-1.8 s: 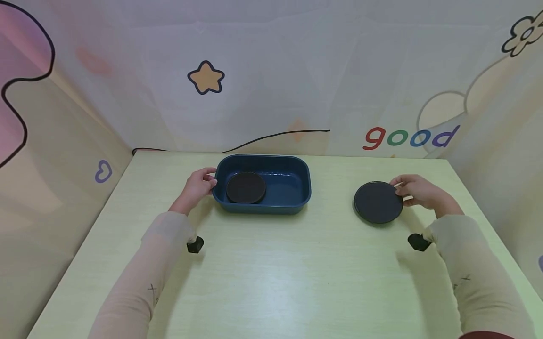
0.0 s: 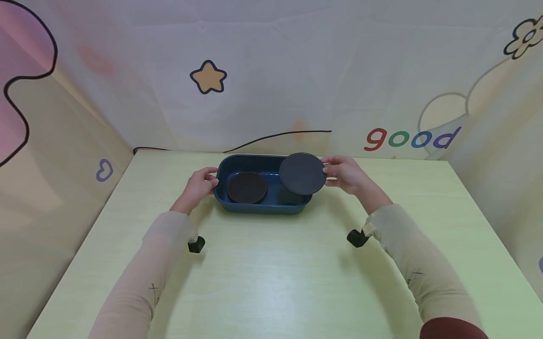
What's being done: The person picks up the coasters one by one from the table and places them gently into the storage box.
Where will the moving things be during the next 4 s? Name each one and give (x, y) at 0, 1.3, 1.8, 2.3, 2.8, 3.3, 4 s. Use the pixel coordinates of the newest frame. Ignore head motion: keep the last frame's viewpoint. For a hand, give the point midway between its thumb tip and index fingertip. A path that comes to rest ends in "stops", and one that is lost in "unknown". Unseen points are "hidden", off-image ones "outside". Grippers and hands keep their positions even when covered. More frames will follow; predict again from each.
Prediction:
round black coaster: (303, 173) (260, 179) (250, 182) (246, 184) stops
right hand: (320, 166) (280, 171) (271, 174) (266, 176) (269, 178) (274, 174) (292, 169)

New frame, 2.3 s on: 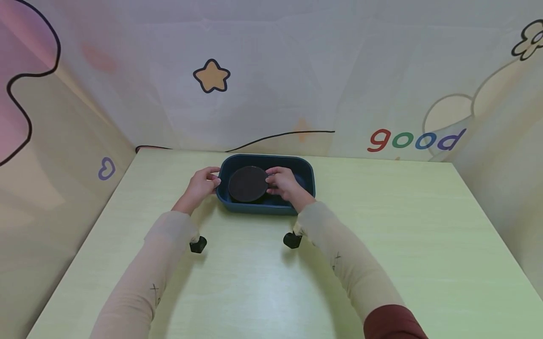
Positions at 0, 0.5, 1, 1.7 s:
right hand: (269, 176) (272, 178) (276, 174) (295, 169)

